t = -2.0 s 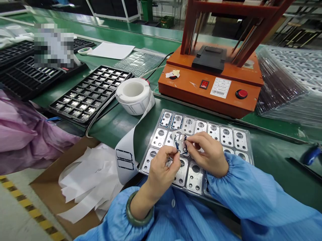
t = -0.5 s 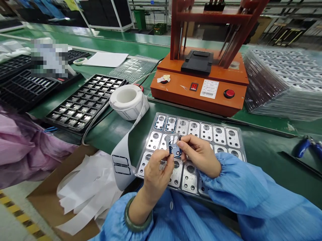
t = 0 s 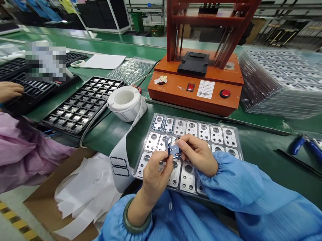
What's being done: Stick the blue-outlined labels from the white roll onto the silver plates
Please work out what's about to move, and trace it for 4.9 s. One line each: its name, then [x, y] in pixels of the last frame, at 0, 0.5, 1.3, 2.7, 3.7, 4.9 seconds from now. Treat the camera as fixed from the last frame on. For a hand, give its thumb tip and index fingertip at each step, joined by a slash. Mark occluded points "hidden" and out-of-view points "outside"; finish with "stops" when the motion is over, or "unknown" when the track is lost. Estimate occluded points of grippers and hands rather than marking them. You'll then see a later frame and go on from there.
silver plate with blue-outlined label: [174, 147] [174, 147] [175, 151] [171, 160] [173, 162] [162, 150]
left hand: [170, 158]/[169, 156] [170, 158]/[169, 155] [170, 160]/[164, 144] [160, 152]/[162, 157] [160, 155]/[162, 160] [153, 148]/[154, 146]
right hand: [177, 142]/[179, 149] [180, 141]/[179, 149] [179, 140]/[179, 148] [171, 156]/[181, 161] [171, 156]/[181, 162] [170, 156]/[173, 161]

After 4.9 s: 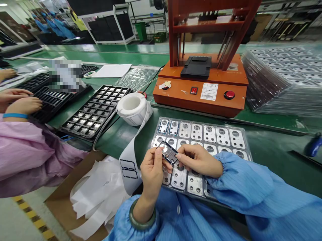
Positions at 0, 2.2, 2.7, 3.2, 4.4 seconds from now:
silver plate with blue-outlined label: [169, 153] hidden [185, 126] stops
white backing strip of the label roll: [128, 162] [128, 162] [128, 162] [128, 162] [138, 161]
blue-outlined label: [129, 173] [129, 173] [129, 173] [129, 173] [134, 181]
right hand: [176, 158]/[179, 162] [178, 131]/[179, 125] [176, 140]/[173, 131] [179, 145]/[176, 140] [182, 142]/[181, 141]

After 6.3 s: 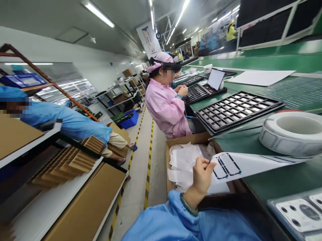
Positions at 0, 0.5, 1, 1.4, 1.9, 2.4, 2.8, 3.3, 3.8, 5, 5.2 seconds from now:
white backing strip of the label roll: [244, 165] [239, 166] [235, 149] stops
blue-outlined label: [220, 167] [216, 171] [271, 188] outside outside hidden hidden hidden outside outside outside
left hand: [214, 161]/[209, 164] [208, 173]/[206, 171] [264, 183]/[252, 178] outside unknown

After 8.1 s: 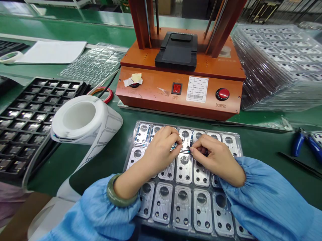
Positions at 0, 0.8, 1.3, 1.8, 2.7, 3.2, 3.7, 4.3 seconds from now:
left hand: [179, 144]/[181, 145] [179, 143]/[181, 144] [179, 143]/[181, 144] [179, 143]/[181, 144] [184, 150]/[182, 146] [186, 152]/[182, 144] [185, 148]/[182, 144] [187, 149]/[179, 144]

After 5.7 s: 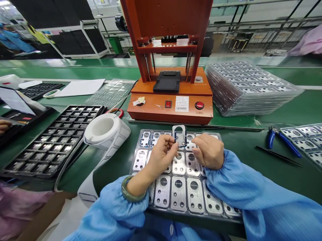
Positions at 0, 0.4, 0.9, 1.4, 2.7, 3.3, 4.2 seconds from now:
silver plate with holes: [179, 136] [178, 135] [179, 136] [179, 137] [184, 143] stops
blue-outlined label: [180, 140] [179, 139] [180, 139] [180, 140] [185, 145] stops
left hand: [177, 145]/[173, 144] [176, 144]/[172, 143] [177, 145]/[172, 144] [177, 147]/[173, 144] [178, 151]/[177, 149] stops
right hand: [193, 149]/[190, 145] [188, 142]/[188, 148] [183, 146]/[186, 152] [184, 145]/[187, 151] [188, 139]/[191, 149] [189, 137]/[187, 144] [188, 139]/[187, 146]

